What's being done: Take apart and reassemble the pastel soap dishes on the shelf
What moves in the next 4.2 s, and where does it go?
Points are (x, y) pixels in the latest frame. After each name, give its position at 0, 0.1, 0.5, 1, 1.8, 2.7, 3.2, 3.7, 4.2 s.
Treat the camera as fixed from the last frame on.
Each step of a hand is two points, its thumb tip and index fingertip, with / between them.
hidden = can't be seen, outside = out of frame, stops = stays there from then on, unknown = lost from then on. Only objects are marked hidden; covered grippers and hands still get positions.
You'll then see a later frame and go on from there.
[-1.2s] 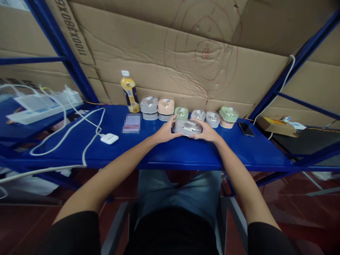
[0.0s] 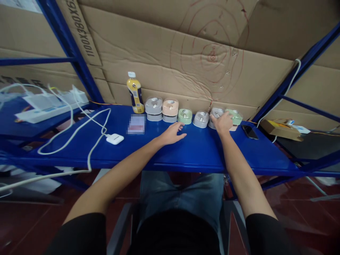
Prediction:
green soap dish body: (185, 118) (185, 118) (185, 118) (184, 120) (185, 134) (183, 126) (187, 132) (189, 136) (189, 132)
clear soap dish lid: (185, 113) (185, 113) (185, 113) (185, 115) (186, 130) (205, 125) (201, 122) (191, 131) (189, 128)
pale green soap dish base: (185, 123) (185, 123) (185, 123) (185, 123) (185, 123) (185, 123) (185, 123) (185, 123) (189, 137)
left hand: (186, 134)/(185, 127) (186, 135)/(185, 127) (186, 135)/(185, 130) (182, 129)/(181, 131) (186, 146)/(186, 121) (182, 131)/(181, 128) (186, 137)/(185, 124) (188, 146)/(187, 122) (183, 137)/(182, 121)
right hand: (211, 116)/(227, 112) (210, 115)/(229, 111) (200, 115)/(205, 110) (180, 125)/(182, 119) (185, 142)/(183, 124) (199, 129)/(202, 122) (197, 133)/(196, 117) (188, 142)/(184, 126) (190, 142)/(191, 123)

